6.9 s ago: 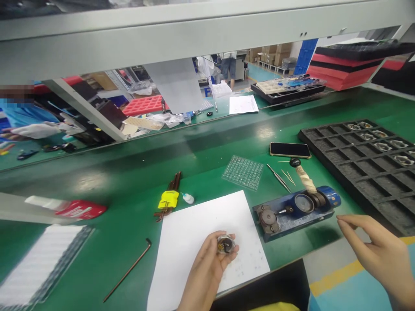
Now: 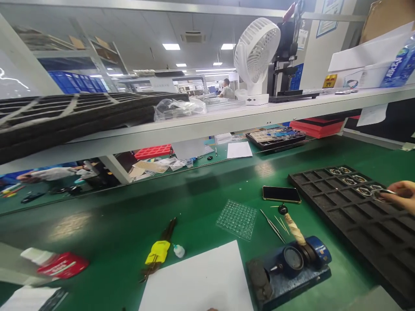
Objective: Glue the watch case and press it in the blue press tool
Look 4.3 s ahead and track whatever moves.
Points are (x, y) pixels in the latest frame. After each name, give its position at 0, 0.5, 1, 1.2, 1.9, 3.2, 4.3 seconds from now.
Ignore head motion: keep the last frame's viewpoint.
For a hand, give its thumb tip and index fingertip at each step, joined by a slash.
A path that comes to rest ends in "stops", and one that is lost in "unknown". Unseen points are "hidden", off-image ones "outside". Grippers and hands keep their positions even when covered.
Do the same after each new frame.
small white glue bottle with teal tip: (178, 251) (178, 251) (178, 251) (178, 251) (178, 251) outside outside

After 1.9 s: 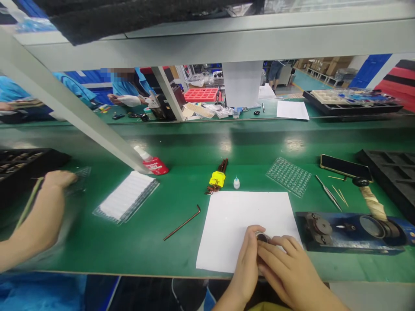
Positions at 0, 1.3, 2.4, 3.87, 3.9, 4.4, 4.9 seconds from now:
silver watch case with dark dial: (263, 240) (260, 244) (261, 249) stops
small white glue bottle with teal tip: (237, 183) (303, 242) (300, 249) stops
left hand: (251, 231)/(263, 235) (271, 257)/(267, 237) (269, 257)/(271, 242) (268, 256)/(272, 238) stops
right hand: (267, 264)/(254, 255) (310, 234)/(301, 241) (291, 244)/(287, 249) stops

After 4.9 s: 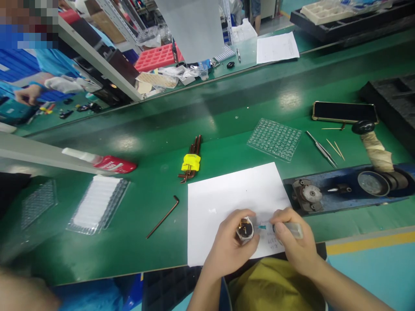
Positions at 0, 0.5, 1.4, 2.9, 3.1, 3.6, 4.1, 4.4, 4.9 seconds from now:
small white glue bottle with teal tip: (283, 227) (283, 228) (283, 229) (282, 232) (282, 231) (282, 231) (282, 231) (285, 232) (250, 194)
right hand: (274, 222)/(271, 230) (274, 223)/(272, 232) (273, 223)/(271, 234) (273, 227)/(269, 234) (273, 227)/(269, 231) (273, 226)/(270, 235) (273, 225)/(270, 233) (277, 226)/(274, 230) (241, 198)/(234, 185)

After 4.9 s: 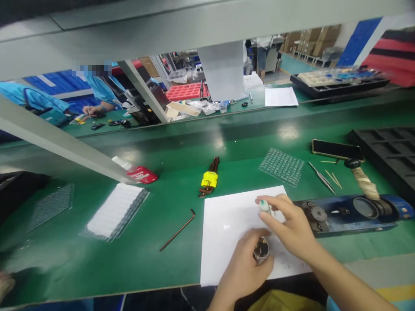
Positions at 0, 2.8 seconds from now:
small white glue bottle with teal tip: (268, 208) (231, 183)
right hand: (261, 211)/(255, 199) (289, 167)/(291, 171)

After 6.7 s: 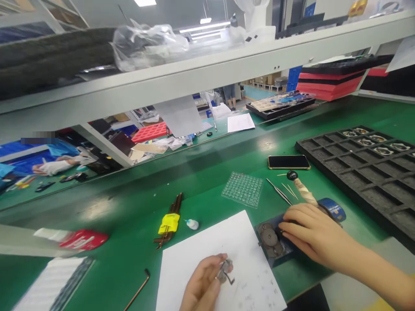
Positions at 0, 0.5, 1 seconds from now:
right hand: (290, 230)/(282, 233) (321, 216)/(313, 215) (319, 197)/(313, 196)

